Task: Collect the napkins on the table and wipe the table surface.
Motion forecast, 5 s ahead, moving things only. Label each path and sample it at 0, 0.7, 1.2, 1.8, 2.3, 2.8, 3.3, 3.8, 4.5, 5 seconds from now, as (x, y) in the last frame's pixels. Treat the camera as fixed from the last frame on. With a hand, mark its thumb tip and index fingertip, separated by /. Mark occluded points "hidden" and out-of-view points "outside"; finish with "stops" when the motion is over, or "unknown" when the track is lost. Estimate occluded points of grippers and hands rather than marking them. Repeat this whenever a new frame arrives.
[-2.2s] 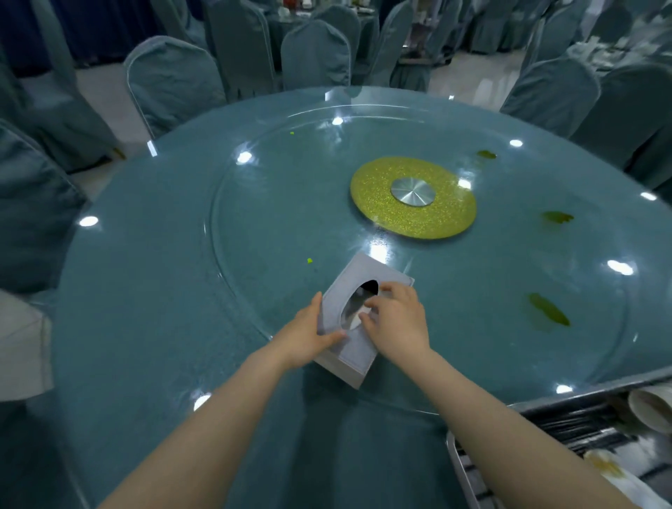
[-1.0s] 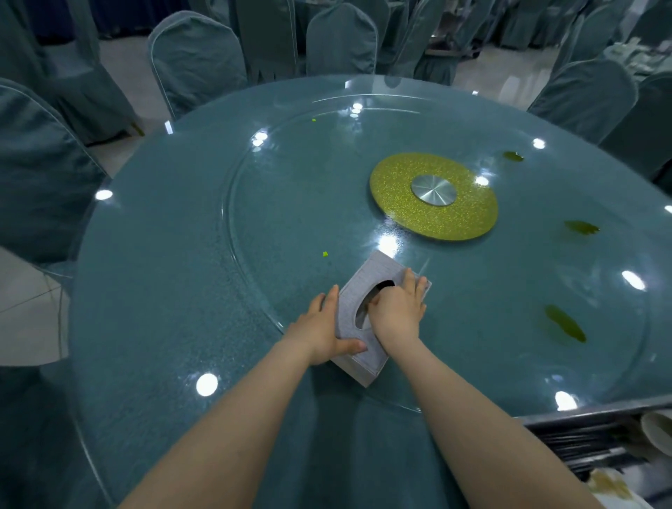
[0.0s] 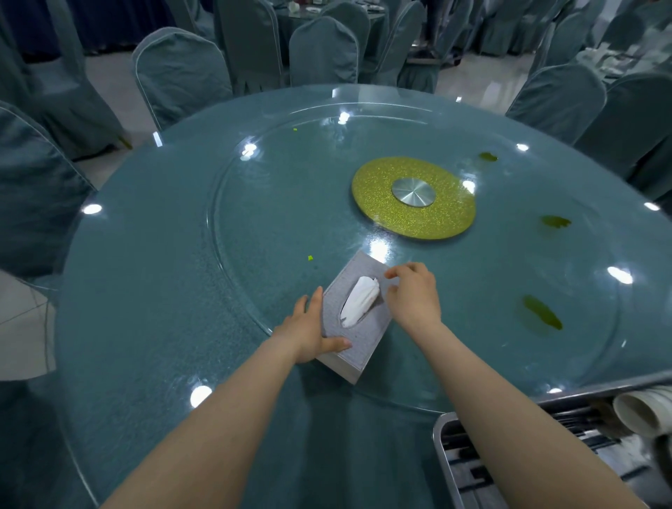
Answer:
gray tissue box: (357, 317) (350, 313) (346, 316) (324, 304) (297, 284) (267, 163) stops
white paper napkin: (359, 300) (351, 294) (347, 273) (403, 277) (422, 289) (425, 312) (418, 318) (385, 304) (382, 284) (409, 281)
white paper napkin: hidden hidden hidden (347, 298) (347, 298) (347, 298) (347, 298) (347, 298) (270, 168) (328, 207)
left hand: (350, 345)/(318, 285) (342, 341)/(313, 282) (331, 334)/(307, 278) (310, 319)/(285, 271) (292, 289)/(293, 247) (396, 343)/(398, 272) (397, 314)/(400, 314) (358, 292)/(370, 277) (256, 216)/(259, 194) (291, 248)/(304, 238)
right hand: (396, 285)/(387, 274) (365, 275)/(368, 279) (382, 259)/(388, 255) (462, 249)/(460, 245) (480, 271)/(475, 266) (458, 281)/(454, 279) (440, 323)/(449, 280) (405, 301)/(394, 293) (403, 279)/(393, 265) (435, 288)/(419, 266)

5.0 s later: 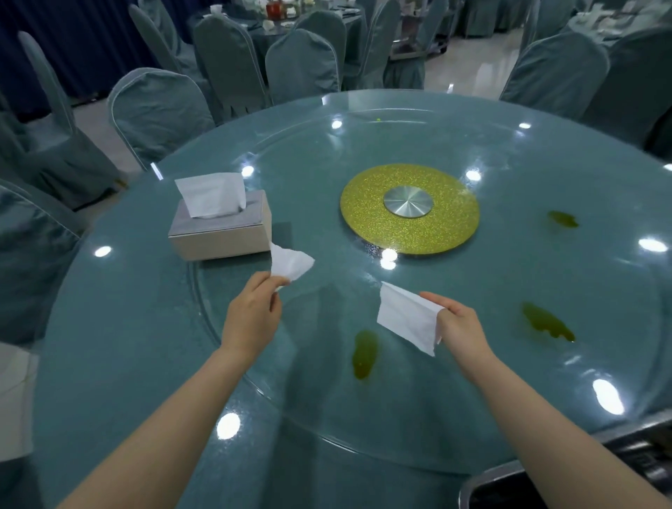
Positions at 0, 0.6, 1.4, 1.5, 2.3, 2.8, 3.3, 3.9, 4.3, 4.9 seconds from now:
white paper napkin: (410, 316) (431, 311) (410, 309) (400, 305) (334, 324) (306, 350) (347, 319) (303, 335) (353, 373) (480, 370)
white paper napkin: (289, 263) (349, 320) (334, 324) (331, 322) (296, 328) (287, 345) (324, 313) (283, 328) (344, 362) (502, 370)
left hand: (270, 297)/(283, 283) (343, 362)/(354, 367) (350, 353)/(339, 318) (340, 351)/(331, 316) (317, 379)/(283, 317) (305, 390)/(280, 317) (300, 378)/(276, 309) (280, 366)/(265, 299) (282, 357)/(285, 304) (391, 372)/(391, 324)
right hand: (441, 320)/(419, 295) (463, 323)/(442, 297) (432, 311)/(416, 291) (420, 310)/(410, 289) (331, 334)/(329, 308) (314, 376)/(291, 354) (369, 350)/(346, 326) (308, 356)/(288, 338) (359, 389)/(350, 372) (488, 384)/(483, 364)

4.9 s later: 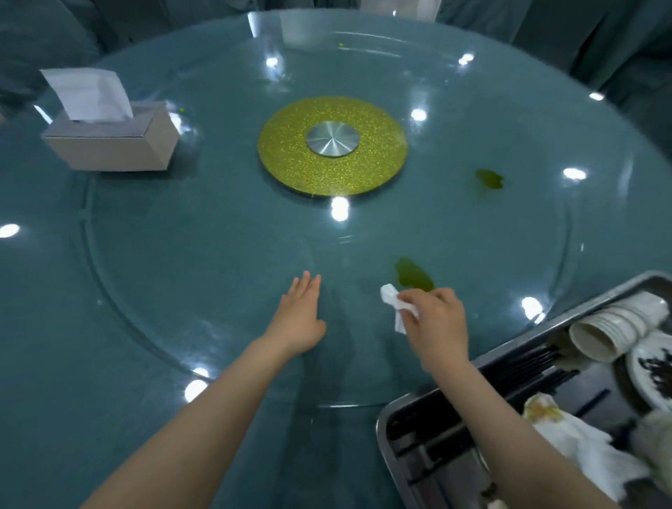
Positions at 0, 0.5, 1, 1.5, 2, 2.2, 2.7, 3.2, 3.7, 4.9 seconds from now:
gray tissue box: (112, 139) (112, 139) (112, 139) (112, 139) (112, 139) (112, 139) (112, 139) (112, 139) (112, 139) (229, 61)
white paper napkin: (399, 304) (458, 303) (407, 301) (424, 280) (386, 275) (350, 276) (348, 291) (328, 252) (273, 305) (406, 287)
white paper napkin: (397, 302) (458, 305) (406, 303) (423, 280) (385, 277) (349, 279) (348, 293) (327, 254) (273, 305) (404, 290)
left hand: (315, 319)/(313, 272) (368, 342)/(326, 265) (360, 345)/(320, 264) (346, 346)/(312, 265) (335, 346)/(306, 263) (332, 347)/(304, 264) (302, 345)/(284, 260) (260, 336)/(258, 251) (215, 314)/(212, 232) (288, 322)/(256, 250)
right hand: (407, 316)/(401, 299) (468, 287)/(461, 282) (421, 317)/(411, 298) (429, 284)/(426, 283) (393, 266)/(388, 265) (362, 284)/(351, 270) (353, 289)/(345, 282) (335, 255)/(331, 239) (294, 311)/(271, 298) (417, 282)/(410, 267)

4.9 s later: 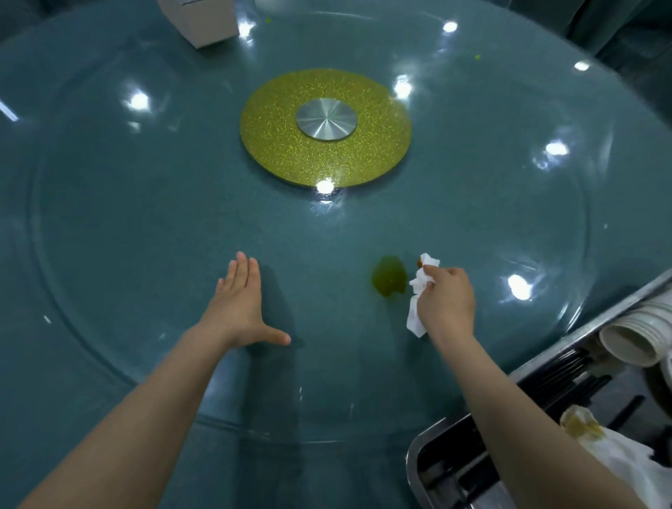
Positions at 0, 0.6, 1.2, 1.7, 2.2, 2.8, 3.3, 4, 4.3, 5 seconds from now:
white paper napkin: (421, 291) (332, 319) (368, 268) (305, 301) (386, 309) (440, 299) (459, 372) (560, 496) outside outside
white paper napkin: (420, 294) (332, 323) (367, 273) (305, 304) (386, 310) (440, 302) (464, 381) (566, 508) outside outside
left hand: (292, 339)/(248, 255) (256, 332)/(225, 244) (268, 335)/(233, 249) (275, 337)/(238, 251) (278, 338)/(242, 253) (285, 335)/(247, 253) (317, 337)/(335, 274) (364, 405)/(379, 356) (308, 407)/(320, 363) (183, 420)/(190, 378)
right hand: (435, 286)/(425, 267) (329, 316)/(330, 324) (372, 260)/(374, 263) (324, 316)/(309, 306) (397, 325)/(386, 311) (459, 313)/(442, 289) (479, 373)/(448, 358) (594, 487)/(569, 458) (507, 448)/(486, 417) (309, 439)/(290, 394)

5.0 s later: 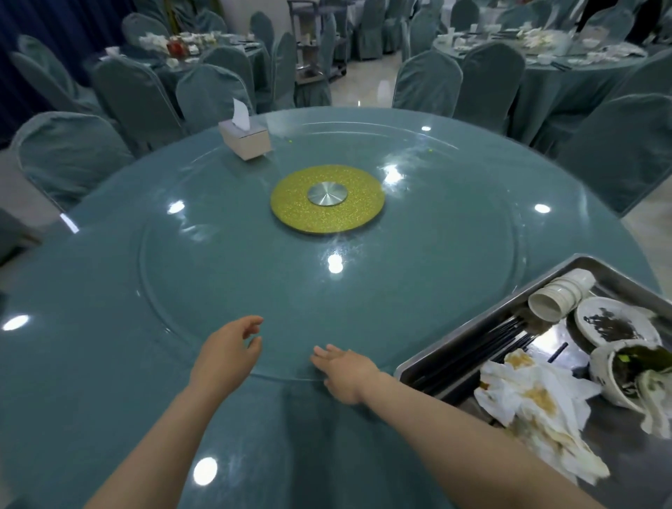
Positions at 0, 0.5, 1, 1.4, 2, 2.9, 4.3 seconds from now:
gray tissue box: (246, 139) (246, 139) (246, 139) (246, 139) (246, 139) (246, 139) (301, 314)
left hand: (256, 337)/(258, 318) (265, 347)/(268, 331) (277, 362)/(279, 346) (271, 384)/(270, 364) (266, 382)/(265, 364) (223, 361)/(219, 339) (282, 343)/(275, 309)
right hand: (328, 375)/(314, 352) (359, 372)/(337, 352) (398, 353)/(410, 344) (346, 373)/(348, 346) (349, 368)/(354, 344) (332, 330)/(335, 316) (307, 327)/(325, 295)

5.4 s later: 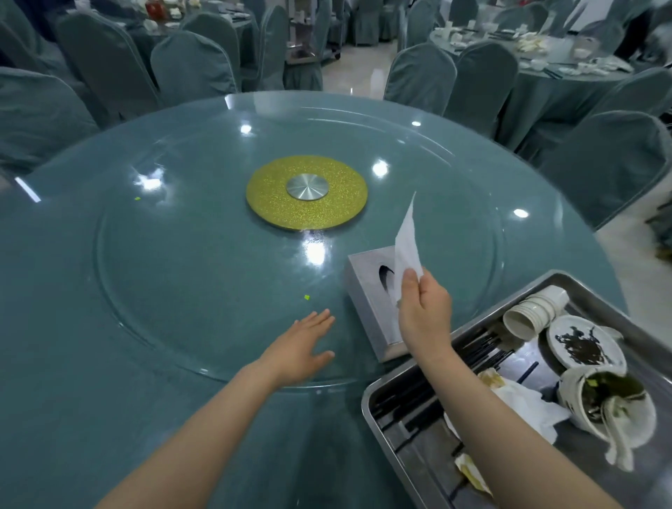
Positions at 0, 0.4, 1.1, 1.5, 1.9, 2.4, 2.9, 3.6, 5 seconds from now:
white paper napkin: (406, 250) (351, 258) (339, 271) (318, 299) (317, 300) (305, 314) (328, 306) (245, 309) (306, 425)
left hand: (332, 349)/(332, 310) (285, 346)/(280, 313) (249, 334)/(245, 305) (226, 337)/(199, 310) (237, 339)/(218, 315) (273, 347)/(268, 322) (228, 332)/(218, 306) (237, 373)/(206, 326) (284, 377)/(277, 323)
right hand: (409, 270)/(401, 293) (353, 286)/(352, 263) (364, 300)/(357, 289) (336, 327)/(326, 317) (339, 324)/(331, 317) (316, 341)/(310, 326) (353, 332)/(344, 322) (269, 324)/(259, 314) (328, 391)/(311, 391)

